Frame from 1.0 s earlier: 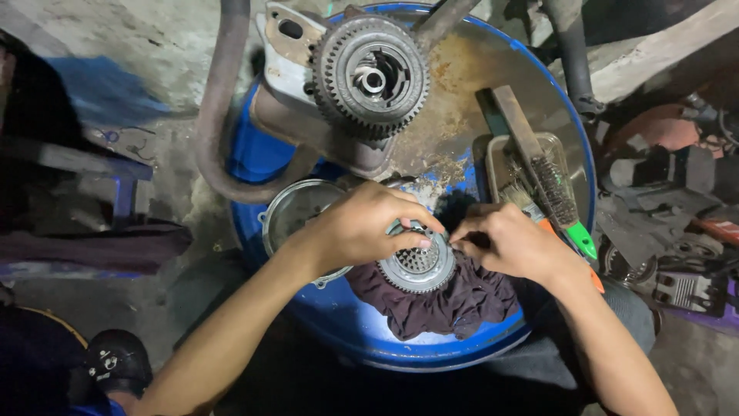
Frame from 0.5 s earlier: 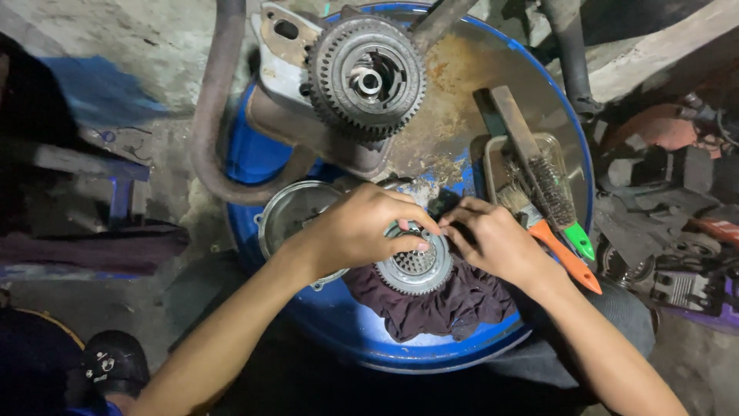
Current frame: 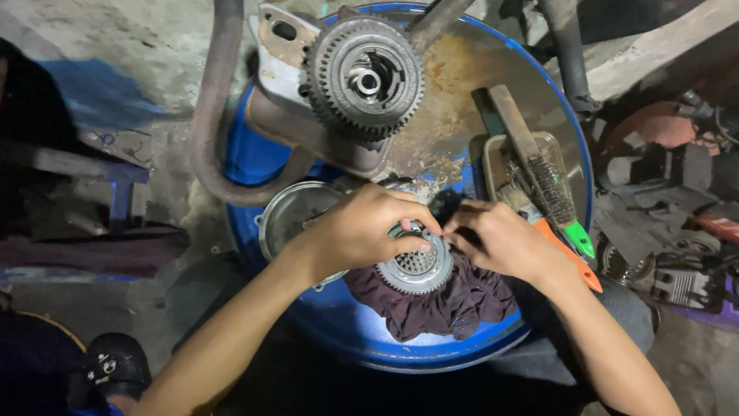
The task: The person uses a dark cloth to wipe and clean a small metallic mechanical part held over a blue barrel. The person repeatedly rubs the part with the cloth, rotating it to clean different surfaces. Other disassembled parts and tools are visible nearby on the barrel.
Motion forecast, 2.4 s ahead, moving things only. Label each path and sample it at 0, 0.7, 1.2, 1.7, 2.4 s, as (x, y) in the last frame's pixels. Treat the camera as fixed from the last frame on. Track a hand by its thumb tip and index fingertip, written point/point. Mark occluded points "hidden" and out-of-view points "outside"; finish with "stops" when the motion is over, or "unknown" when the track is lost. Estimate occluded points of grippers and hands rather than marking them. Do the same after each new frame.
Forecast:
right hand: (449, 241)/(449, 233) (446, 257)/(445, 254) (443, 254)/(440, 242) (453, 258)/(450, 242) (442, 280)/(454, 255)

